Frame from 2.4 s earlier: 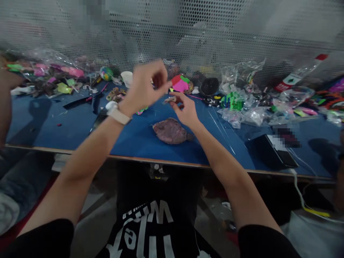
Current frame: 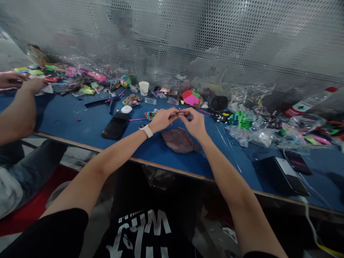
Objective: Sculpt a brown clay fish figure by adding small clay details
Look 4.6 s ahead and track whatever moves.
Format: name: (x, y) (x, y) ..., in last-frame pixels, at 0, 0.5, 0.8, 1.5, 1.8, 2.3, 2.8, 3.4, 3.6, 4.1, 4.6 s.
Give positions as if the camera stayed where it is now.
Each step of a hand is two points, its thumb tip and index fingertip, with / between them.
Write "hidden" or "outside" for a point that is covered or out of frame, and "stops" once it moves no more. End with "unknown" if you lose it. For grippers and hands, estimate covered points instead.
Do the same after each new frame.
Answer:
small gray-brown clay piece: (180, 113) (193, 109) (192, 109) (181, 113) (177, 113) (182, 112) (181, 111) (183, 110) (181, 110) (180, 115) (186, 110)
left hand: (178, 117)/(180, 114) (178, 115)/(178, 115) (176, 112)/(176, 111) (176, 112)/(180, 111) (174, 111)/(178, 111) (183, 115)/(183, 112) (181, 110)/(179, 112) (178, 118)/(183, 108) (178, 117)/(181, 108) (178, 116)/(179, 118) (179, 115)/(182, 112)
right hand: (179, 114)/(179, 113) (197, 104)/(197, 107) (195, 106)/(196, 109) (180, 114)/(181, 115) (176, 117)/(176, 116) (180, 114)/(180, 109) (182, 111)/(182, 114) (184, 110)/(187, 113) (179, 113)/(181, 115) (177, 118)/(180, 111) (189, 108)/(188, 111)

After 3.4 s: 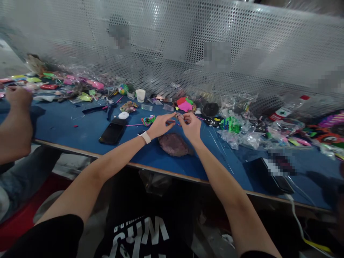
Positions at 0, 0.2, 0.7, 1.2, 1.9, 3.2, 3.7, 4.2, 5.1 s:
left hand: (174, 123)/(177, 114) (173, 122)/(176, 113) (173, 121)/(174, 123) (174, 120)/(177, 117) (173, 120)/(175, 117) (172, 121)/(175, 119) (172, 120)/(171, 118) (172, 124)/(177, 118) (173, 123)/(175, 119)
right hand: (178, 116)/(181, 118) (174, 118)/(176, 120) (172, 123)/(175, 117) (183, 114)/(182, 116) (179, 117)/(178, 117) (174, 117)/(176, 119) (186, 114)/(187, 114) (173, 121)/(178, 122) (172, 123)/(174, 122)

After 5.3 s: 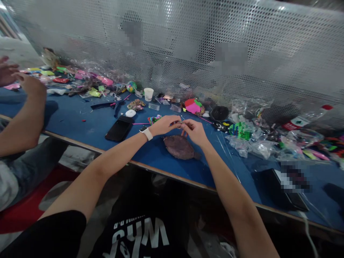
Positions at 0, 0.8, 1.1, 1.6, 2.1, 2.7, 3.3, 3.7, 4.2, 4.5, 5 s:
right hand: (180, 126)/(180, 126) (187, 117)/(186, 122) (180, 125)/(180, 116) (184, 121)/(181, 120) (185, 118)/(182, 122) (191, 118)/(187, 118) (184, 120)/(181, 125) (190, 116)/(188, 121) (179, 124)/(178, 123) (182, 124)/(184, 119) (182, 123)/(188, 118)

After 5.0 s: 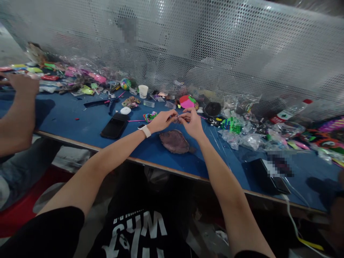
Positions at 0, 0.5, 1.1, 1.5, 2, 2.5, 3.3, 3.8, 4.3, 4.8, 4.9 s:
right hand: (178, 118)/(183, 113) (187, 113)/(192, 111) (175, 121)/(175, 115) (175, 123)/(178, 118) (176, 120)/(180, 118) (184, 118)/(186, 118) (176, 121)/(177, 119) (176, 117)/(178, 124) (176, 119)/(177, 123) (178, 115)/(179, 123) (177, 116)/(180, 124)

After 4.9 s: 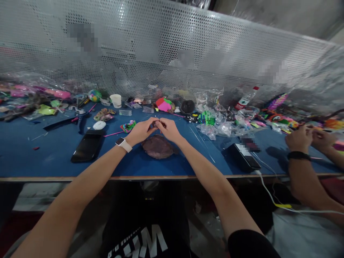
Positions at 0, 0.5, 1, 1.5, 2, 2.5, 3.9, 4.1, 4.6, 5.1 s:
left hand: (155, 128)/(158, 121) (154, 128)/(154, 126) (155, 126)/(154, 126) (156, 126)/(156, 120) (155, 129)/(155, 126) (157, 130)/(154, 129) (155, 126)/(157, 124) (155, 123)/(155, 125) (151, 123)/(156, 122) (154, 129)/(158, 121)
right hand: (155, 121)/(160, 128) (154, 125)/(159, 130) (160, 119)/(162, 125) (158, 120)/(159, 128) (152, 124)/(156, 131) (154, 121)/(158, 131) (154, 126)/(156, 122) (155, 126)/(155, 123) (161, 122)/(159, 120) (160, 125)/(156, 119)

